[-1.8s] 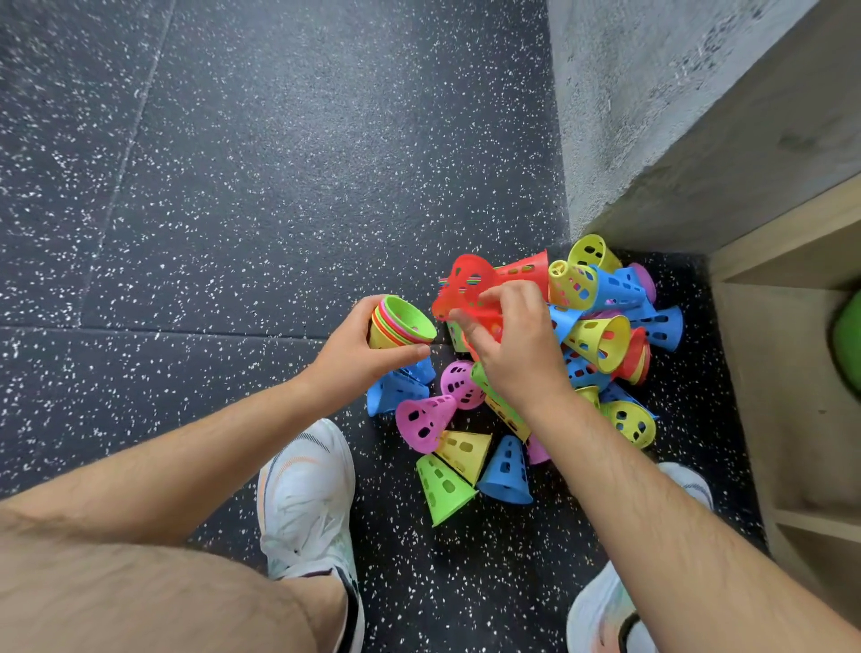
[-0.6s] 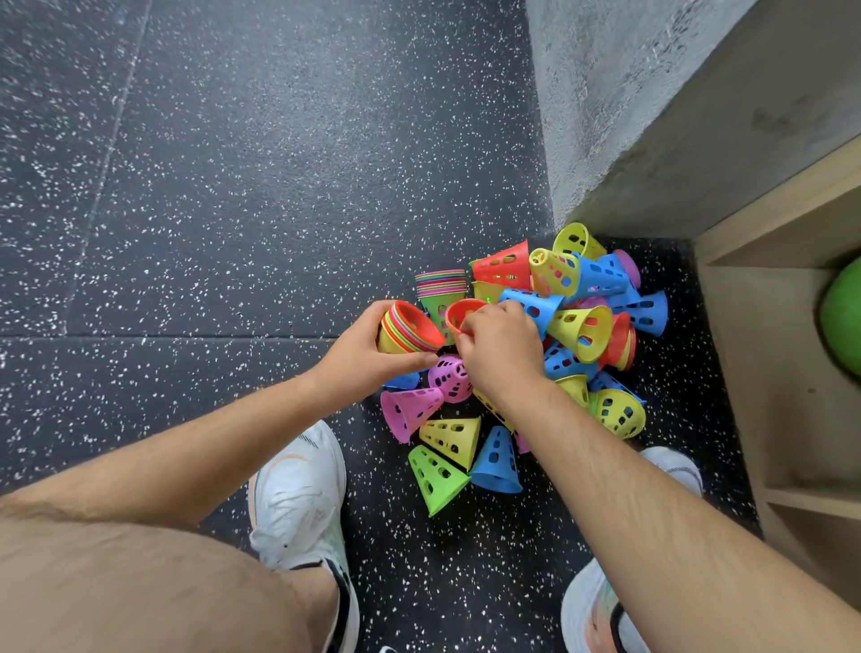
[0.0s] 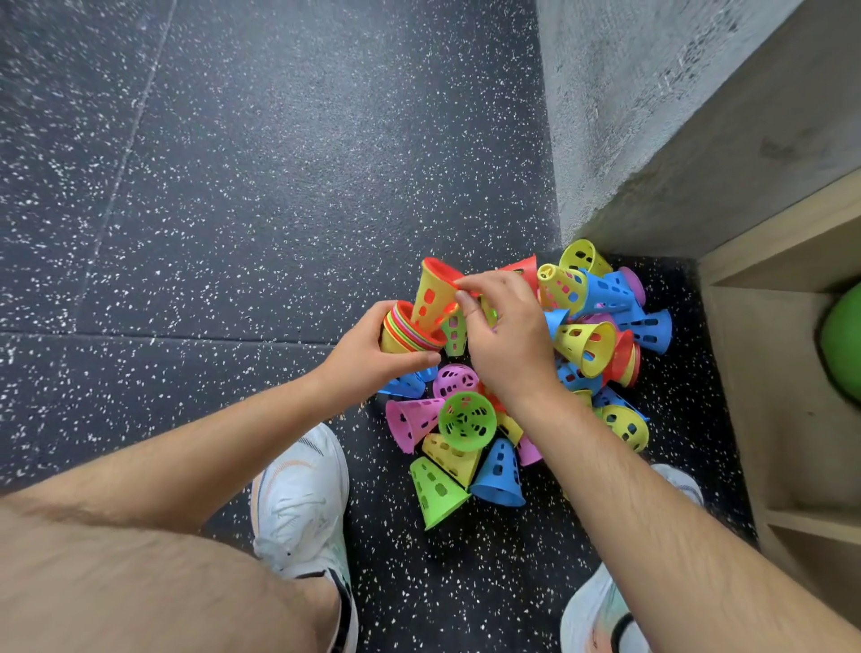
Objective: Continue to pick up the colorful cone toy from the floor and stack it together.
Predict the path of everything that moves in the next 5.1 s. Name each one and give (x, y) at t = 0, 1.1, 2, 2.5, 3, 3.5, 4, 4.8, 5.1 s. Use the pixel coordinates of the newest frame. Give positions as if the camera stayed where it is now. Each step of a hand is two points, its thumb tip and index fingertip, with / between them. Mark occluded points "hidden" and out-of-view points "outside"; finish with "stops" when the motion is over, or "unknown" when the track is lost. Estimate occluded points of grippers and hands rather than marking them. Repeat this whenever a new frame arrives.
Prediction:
tall multicolored cone stack with yellow tip: (409, 333) (381, 318) (376, 305) (334, 321) (330, 333) (359, 319) (375, 311) (391, 313) (416, 307)
nested red and yellow cones: (436, 295) (387, 310) hidden hidden hidden hidden hidden hidden hidden
short green and pink cone stack: (455, 327) (436, 290) (363, 290) (315, 310) (310, 323) (345, 308) hidden hidden hidden
blue cone: (402, 385) (402, 385) (402, 385) (402, 385) (397, 372) (385, 255) (381, 294) hidden hidden
blue cone: (410, 364) (410, 364) (410, 364) (410, 364) (414, 341) (446, 224) (431, 257) (393, 292) (422, 291)
left hand: (437, 360)/(414, 313) (408, 347)/(384, 299) (400, 347)/(377, 288) (356, 362)/(329, 311) (356, 372)/(328, 323) (381, 360)/(357, 306) (396, 355)/(372, 298) (417, 356)/(394, 303) (431, 351)/(414, 295)
right hand: (465, 293)/(459, 285) (441, 306)/(454, 283) (390, 333)/(401, 277) (401, 365)/(376, 346) (406, 355)/(403, 352) (413, 260)/(410, 250) (450, 278)/(443, 227) (406, 317)/(397, 297) (477, 283)/(485, 262)

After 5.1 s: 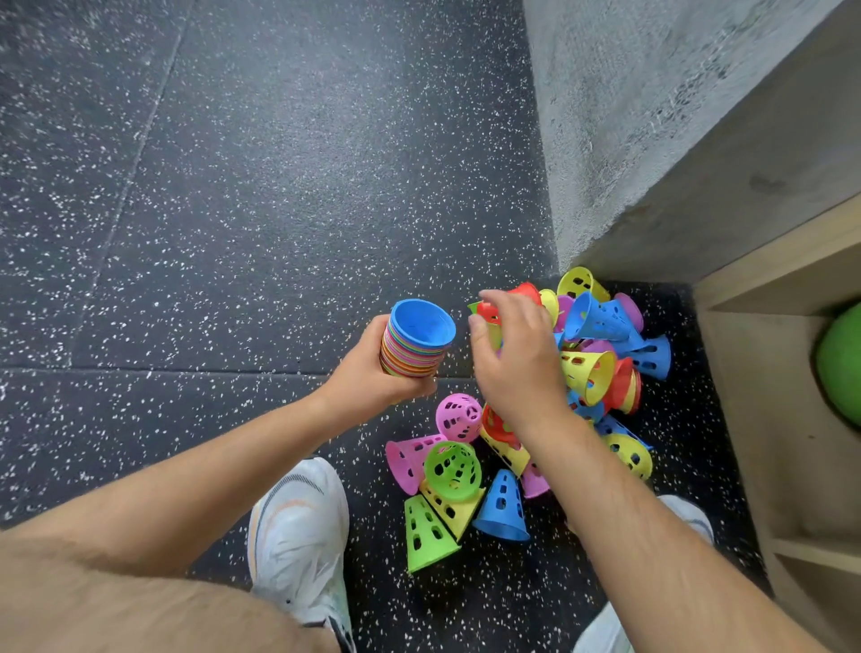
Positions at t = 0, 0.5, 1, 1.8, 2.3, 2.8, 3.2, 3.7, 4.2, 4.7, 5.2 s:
tall multicolored cone stack with yellow tip: (416, 341) (445, 331) (439, 333) (430, 330) (437, 325) (431, 330) (425, 336) (431, 341) (430, 339) (423, 345) (392, 394)
blue cone: (422, 326) (448, 318) (443, 320) hidden hidden hidden hidden hidden hidden hidden hidden
red cone: (518, 298) (518, 298) (499, 305) (435, 306) hidden hidden hidden hidden hidden hidden hidden
yellow cone: (548, 306) (549, 295) (539, 294) (462, 283) (453, 296) (440, 312) (432, 319) hidden hidden hidden hidden
green cone: (476, 308) (476, 308) (476, 308) (476, 308) (476, 308) (476, 308) (475, 309) (448, 306) (438, 324) (429, 333) hidden
yellow cone: (483, 346) (483, 346) (483, 346) (483, 346) (483, 346) (483, 346) (483, 346) (483, 346) (474, 352) (471, 278) (397, 383)
left hand: (431, 385)/(413, 328) (454, 375)/(444, 321) (451, 377)/(437, 321) (447, 372)/(429, 322) (456, 372)/(436, 321) (439, 375)/(425, 323) (434, 380)/(420, 325) (435, 383)/(423, 328) (429, 386)/(419, 327) (428, 395)/(414, 334) (404, 446)/(388, 377)
right hand: (478, 318)/(484, 296) (529, 305)/(550, 304) (524, 311)/(526, 311) (476, 326)/(461, 310) (467, 315)/(457, 294) (494, 310)/(488, 282) (499, 309)/(489, 302) (478, 325)/(466, 309) (474, 337)/(470, 317) (486, 290)/(480, 288) (411, 416)/(410, 387)

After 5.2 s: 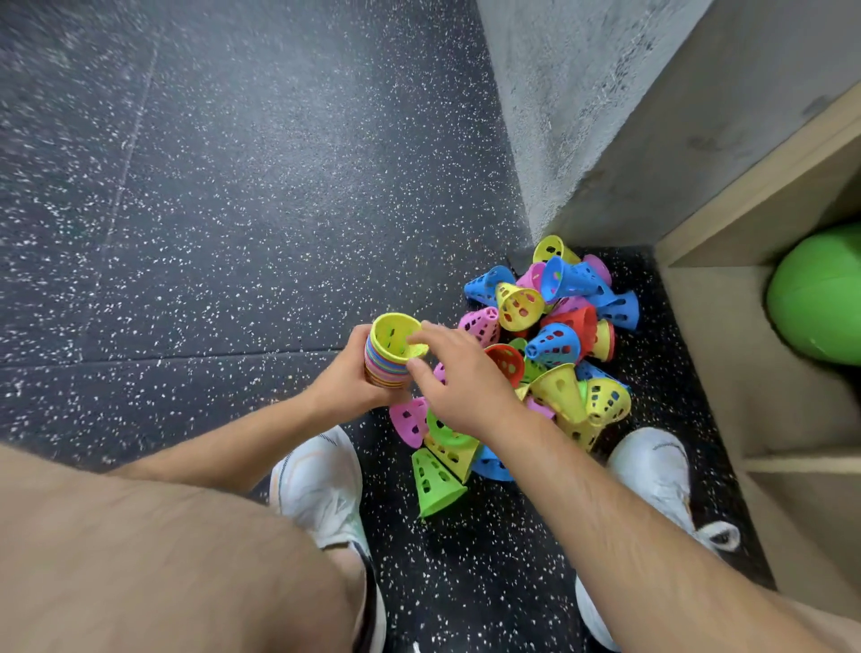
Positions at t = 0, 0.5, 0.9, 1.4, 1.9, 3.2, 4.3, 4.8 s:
tall multicolored cone stack with yellow tip: (393, 353) (405, 366) (403, 364) (415, 373) (411, 371) (412, 373) (417, 380) (419, 381)
yellow cone: (397, 338) (410, 360) (406, 359) hidden hidden hidden hidden hidden
green cone: (447, 428) (452, 418) (481, 381) (421, 360) (415, 354) hidden hidden hidden
pink cone: (409, 420) (409, 420) (409, 420) (409, 420) (420, 422) (418, 355) hidden hidden
green cone: (436, 483) (436, 483) (436, 483) (436, 483) (436, 483) (436, 483) (425, 365) (426, 367)
yellow cone: (455, 456) (455, 456) (455, 456) (455, 456) (455, 456) (455, 456) (455, 456) (459, 438)
left hand: (408, 397)/(388, 338) (415, 404)/(407, 347) (414, 402)/(402, 345) (427, 412)/(421, 349) (422, 414)/(410, 350) (417, 418)/(412, 352) (421, 426)/(417, 356) (422, 428)/(419, 359)
right hand: (413, 362)/(409, 339) (456, 427)/(447, 409) (451, 402)/(493, 372) (417, 397)/(444, 351) (418, 443)/(418, 418) (400, 507)/(404, 467) (481, 376)/(478, 376) (480, 429)/(483, 447)

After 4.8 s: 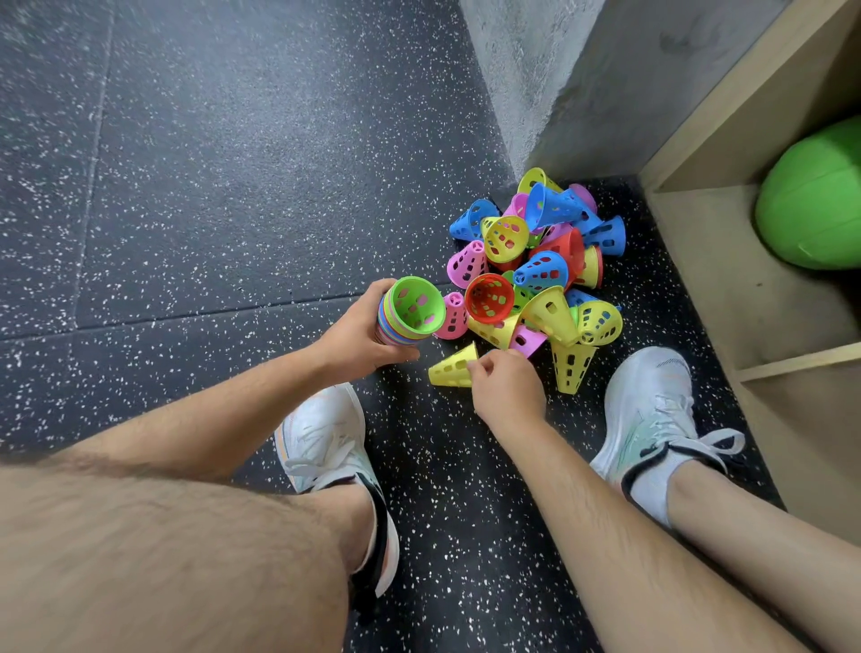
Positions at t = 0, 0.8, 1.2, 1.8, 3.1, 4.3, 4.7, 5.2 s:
tall multicolored cone stack with yellow tip: (409, 312) (411, 309) (428, 324) (415, 313) (412, 302) (413, 284) (408, 281) (410, 275)
yellow cone: (455, 368) (419, 301) (445, 321) (426, 306) hidden hidden hidden hidden
blue cone: hidden hidden (475, 382) (457, 358) (422, 287) hidden hidden hidden
nested red and green cones: (488, 298) (488, 298) (488, 298) (488, 298) (481, 295) (425, 272) (419, 266) (420, 258)
pink cone: (452, 316) (452, 316) (452, 316) (452, 316) (452, 316) (452, 316) (441, 324) (482, 260)
left hand: (416, 356)/(408, 291) (418, 355)/(407, 290) (426, 367)/(430, 300) (418, 360)/(411, 294) (416, 349)/(405, 284) (421, 326)/(414, 269) (417, 325)/(405, 268) (421, 322)/(405, 268)
right hand: (474, 356)/(478, 373) (441, 333)/(446, 305) (487, 394)/(487, 377) (474, 366)/(470, 363) (459, 314)/(474, 287) (460, 292)/(455, 279) (437, 333)/(451, 309) (470, 276)/(501, 239)

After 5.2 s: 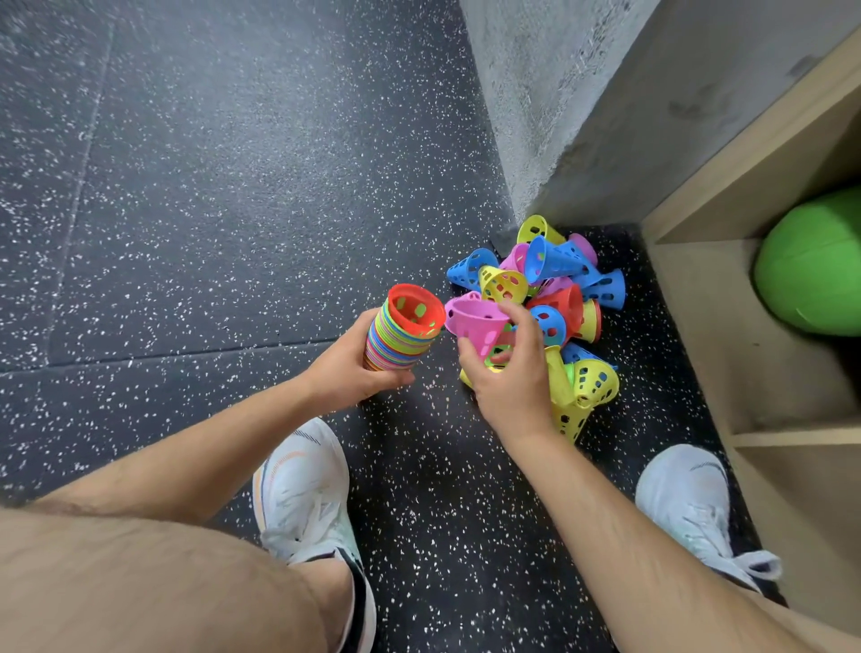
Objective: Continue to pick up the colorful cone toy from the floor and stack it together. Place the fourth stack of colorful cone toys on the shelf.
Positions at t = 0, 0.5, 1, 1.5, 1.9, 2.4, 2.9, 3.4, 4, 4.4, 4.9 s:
tall multicolored cone stack with yellow tip: (402, 330) (411, 337) (467, 337) (469, 337) (460, 333) (461, 306) outside hidden hidden hidden hidden
pink cone: (478, 323) (427, 322) (482, 326) (483, 324) (474, 319) hidden hidden hidden hidden hidden hidden
blue cone: (548, 324) (548, 324) (548, 324) (530, 317) (519, 315) (487, 273) hidden hidden hidden hidden hidden
left hand: (411, 381)/(398, 321) (412, 386)/(410, 324) (469, 383)/(468, 318) (472, 383)/(467, 321) (467, 377)/(457, 320) (475, 346)/(464, 295) outside unknown
right hand: (464, 342)/(498, 305) (437, 345)/(462, 311) (556, 326)/(571, 323) (529, 323)/(553, 327) (537, 319)/(538, 325) (506, 297)/(502, 285) outside unknown

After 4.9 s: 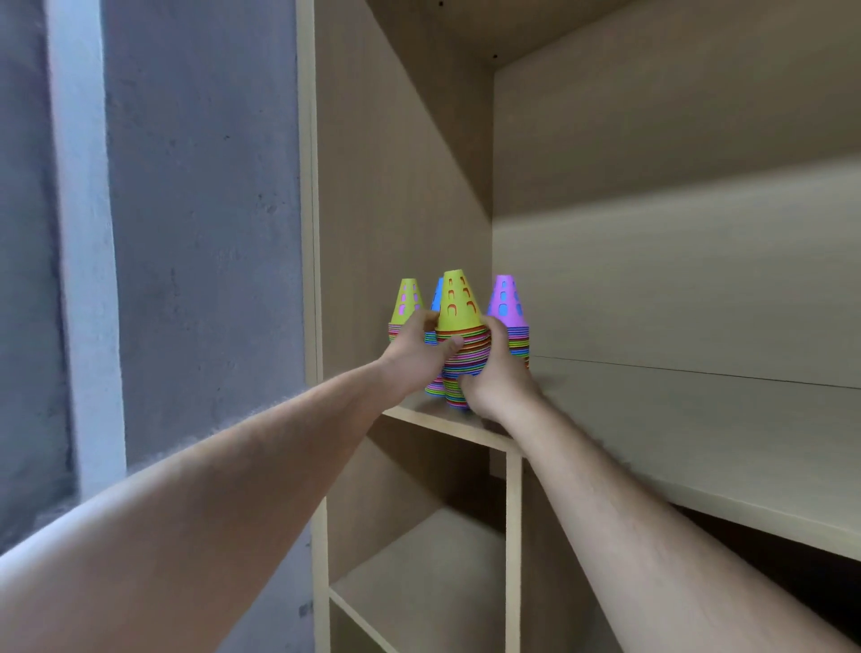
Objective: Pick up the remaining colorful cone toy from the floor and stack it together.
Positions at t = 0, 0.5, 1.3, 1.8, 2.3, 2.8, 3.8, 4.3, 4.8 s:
left hand: (460, 332)/(443, 313) (448, 353)/(437, 325) outside outside outside outside outside outside outside
right hand: (468, 374)/(483, 317) (464, 368)/(478, 315) outside outside outside outside outside outside outside

